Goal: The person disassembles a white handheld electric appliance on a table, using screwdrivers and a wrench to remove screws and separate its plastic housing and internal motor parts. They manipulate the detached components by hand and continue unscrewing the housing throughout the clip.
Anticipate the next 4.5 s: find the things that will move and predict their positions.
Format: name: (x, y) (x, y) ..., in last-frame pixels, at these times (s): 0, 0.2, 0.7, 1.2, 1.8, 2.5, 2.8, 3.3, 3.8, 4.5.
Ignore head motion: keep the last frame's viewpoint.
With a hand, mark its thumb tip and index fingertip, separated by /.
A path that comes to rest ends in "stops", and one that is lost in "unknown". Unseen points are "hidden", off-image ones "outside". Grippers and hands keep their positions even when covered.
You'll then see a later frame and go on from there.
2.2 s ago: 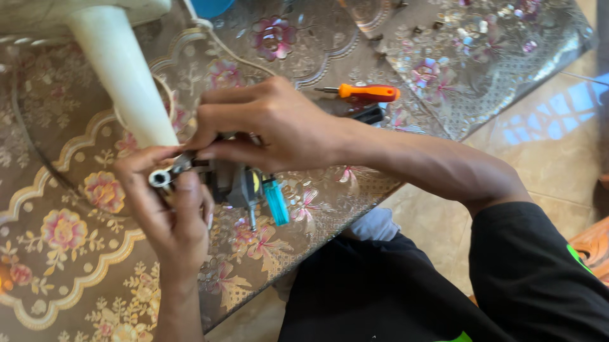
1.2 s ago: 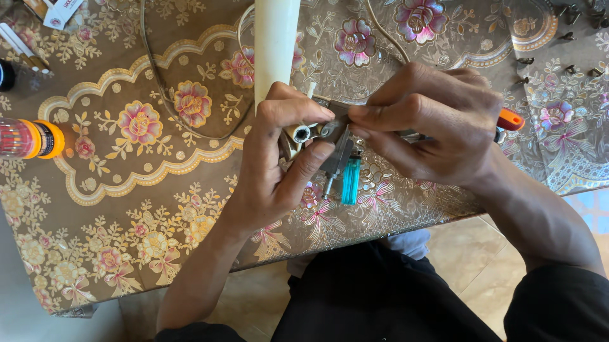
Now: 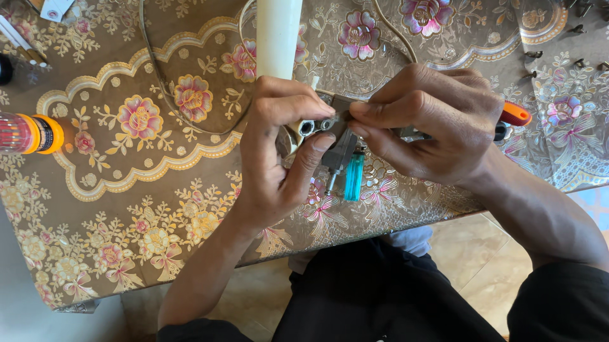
cream plastic pivot joint: (302, 131) (302, 135) (305, 140) (310, 143) (317, 147) (314, 154) (296, 140) (321, 128) (324, 135) (334, 143)
bent flat metal link: (337, 123) (341, 125) (346, 128) (353, 131) (360, 136) (390, 148) (358, 139) (363, 127) (366, 133) (377, 143)
small metal screw: (531, 74) (531, 74) (531, 74) (531, 74) (531, 74) (531, 74) (531, 74) (531, 74) outside outside
left hand: (333, 134)/(315, 112) (339, 140)/(317, 119) (345, 142)/(325, 121) (349, 143)/(330, 127) (356, 147)/(338, 131) (349, 149)/(330, 136) (326, 139)/(303, 127) (349, 125)/(317, 106) (351, 134)/(323, 118) (360, 141)/(332, 126)
right hand: (351, 124)/(366, 113) (352, 128)/(371, 119) (354, 132)/(374, 122) (364, 140)/(381, 128) (367, 146)/(387, 134) unknown

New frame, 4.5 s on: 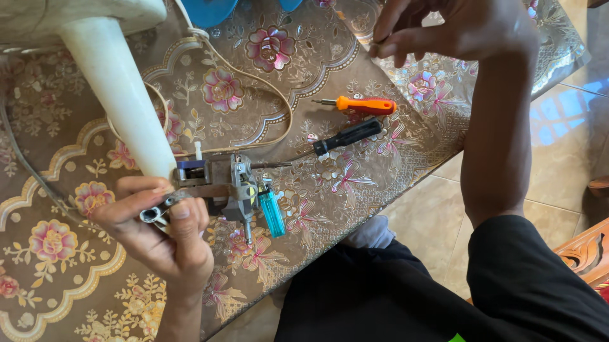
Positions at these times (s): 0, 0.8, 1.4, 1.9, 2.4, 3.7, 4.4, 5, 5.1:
cream plastic pivot joint: (154, 216) (163, 217) (155, 203) (159, 206) (166, 208) (156, 215) (151, 185) (163, 191) (163, 192)
bent flat metal link: (207, 192) (210, 181) (191, 169) (194, 169) (195, 172) (204, 184) (196, 159) (208, 169) (207, 168)
small metal screw: (374, 46) (227, 181) (187, 182) (190, 187) hidden (180, 186) (174, 160) (184, 166) (183, 168)
orange and red screwdriver: (364, 105) (364, 105) (364, 105) (364, 105) (364, 105) (359, 94) (244, 121) (244, 141) (246, 139)
left hand: (182, 202)/(149, 200) (193, 191)/(164, 193) (200, 179)/(169, 178) (202, 183)/(172, 180) (202, 180)/(180, 181) (183, 191)/(159, 193) (175, 165)/(150, 157) (183, 174)/(159, 167) (185, 174)/(158, 165)
right hand: (381, 44)/(378, 39) (245, 173)/(234, 159) (195, 193)/(187, 176) (194, 202)/(187, 178) (189, 205)/(195, 177) (351, 101)/(354, 84) (239, 125)/(228, 107) (239, 149)/(226, 125) (242, 145)/(231, 124)

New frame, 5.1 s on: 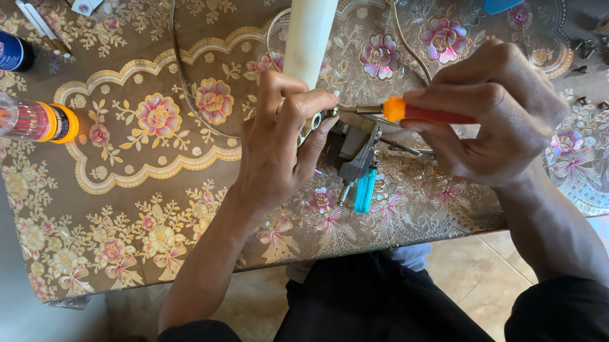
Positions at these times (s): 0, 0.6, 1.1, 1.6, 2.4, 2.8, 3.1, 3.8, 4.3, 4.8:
cream plastic pivot joint: (309, 124) (310, 126) (314, 123) (312, 115) (308, 113) (302, 111) (308, 117) (306, 114) stops
bent flat metal link: (360, 122) (361, 124) (363, 122) (366, 119) (354, 123) (345, 121) stops
small metal screw: (331, 112) (332, 113) (334, 112) (328, 105) (326, 102) stops
orange and red screwdriver: (420, 112) (421, 117) (418, 117) (420, 107) (420, 97) (417, 98) (423, 101) stops
left hand: (331, 118)/(326, 99) (332, 118)/(325, 103) (338, 118)/(326, 100) (331, 110)/(322, 98) (331, 106)/(320, 95) (323, 104)/(311, 95) (329, 109)/(320, 97) (329, 107)/(316, 96) stops
right hand: (399, 116)/(416, 93) (395, 121)/(413, 98) (395, 121)/(411, 103) (395, 124)/(438, 73) (415, 108)/(446, 78) (422, 106)/(454, 64) (437, 104)/(445, 77) (436, 111)/(447, 82) (443, 105)/(464, 63) (435, 112)/(445, 83)

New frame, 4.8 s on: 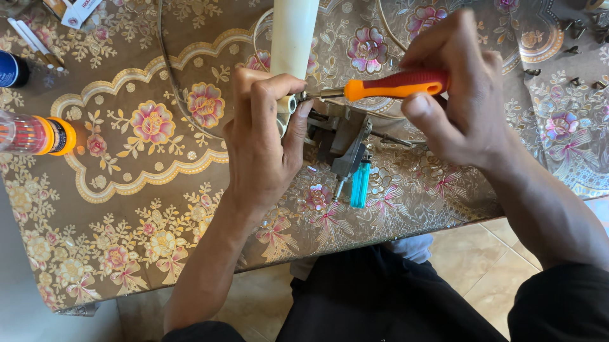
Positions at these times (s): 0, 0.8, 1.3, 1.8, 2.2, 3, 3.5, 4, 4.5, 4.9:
cream plastic pivot joint: (285, 108) (288, 109) (291, 108) (292, 112) (297, 113) (285, 120) (280, 126) (288, 128) (299, 127) (206, 73)
bent flat metal link: (329, 114) (334, 113) (338, 112) (328, 121) (328, 124) (334, 130) (330, 125) (336, 137) (339, 141) (274, 71)
orange and red screwdriver: (392, 85) (395, 94) (394, 102) (389, 108) (382, 126) (393, 131) (395, 131) (387, 150) (378, 149) (408, 46)
left hand: (310, 100)/(292, 90) (313, 101)/(296, 92) (329, 106)/(303, 90) (312, 103)/(303, 88) (315, 107)/(306, 96) (317, 114)/(316, 103) (332, 105)/(326, 92) (313, 113)/(322, 105) (322, 116)/(329, 109) (224, 74)/(210, 50)
right hand: (410, 96)/(422, 68) (394, 103)/(425, 67) (371, 127)/(406, 88) (367, 115)/(383, 95) (369, 133)/(377, 109) (390, 121)/(386, 141) (396, 120)/(395, 132) (367, 144)/(368, 133) (387, 141)/(380, 172) (413, 60)/(417, 63)

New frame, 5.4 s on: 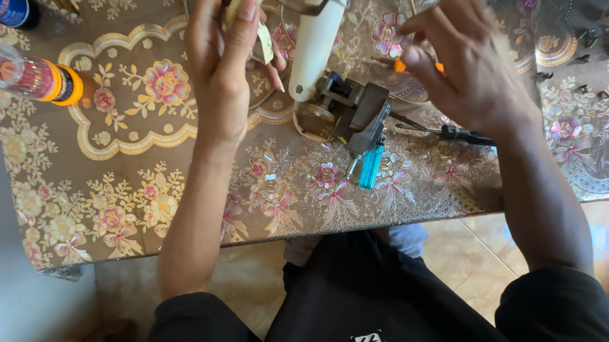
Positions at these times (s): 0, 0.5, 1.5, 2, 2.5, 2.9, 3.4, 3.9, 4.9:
cream plastic pivot joint: (249, 27) (243, 26) (303, 60) (343, 62) (363, 61) (418, 45) (458, 13) (449, 48) (456, 21)
bent flat metal link: (304, 8) (305, 37) (338, 73) (376, 82) (391, 76) (451, 50) hidden hidden hidden
white plastic fan stand with cord: (316, 46) (316, 46) (316, 46) (316, 46) (316, 46) (326, 39) outside (355, 31) outside
left hand: (249, 9)/(255, 11) (262, 17)/(265, 19) (327, 80)/(322, 38) (305, 50)/(322, 4) (337, 71)/(334, 16) (331, 29)/outside outside outside outside
right hand: (398, 65)/(412, 36) (350, 157)/(364, 52) (346, 131)/(368, 41) (383, 81)/(387, 52) (404, 79)/(393, 44) (429, 52)/(437, 19) (450, 40)/outside (450, 81)/(493, 25) (463, 55)/outside

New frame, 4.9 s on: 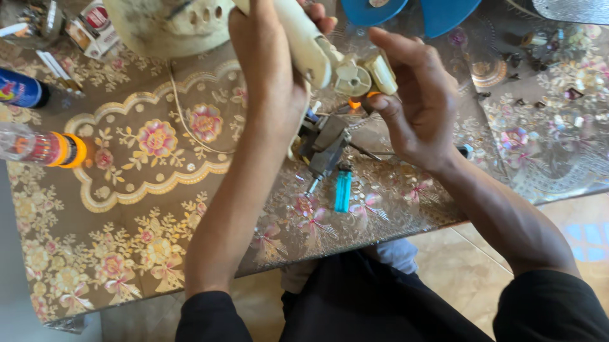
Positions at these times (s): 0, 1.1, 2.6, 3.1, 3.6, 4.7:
cream plastic pivot joint: (364, 76) (365, 80) (386, 111) (354, 76) (357, 88) (360, 86)
bent flat metal link: hidden hidden (362, 131) (328, 122) (347, 106) (400, 96)
white plastic fan stand with cord: (290, 27) (302, 30) (291, 33) (288, 34) (290, 36) (299, 37)
left hand: outside outside outside/(297, 9) outside/(287, 7) outside/(291, 11) outside/(271, 8)
right hand: (372, 101)/(388, 34) (357, 91)/(376, 47) (376, 132)/(433, 85) (354, 118)/(347, 52) (360, 110)/(357, 76) (344, 113)/(373, 87)

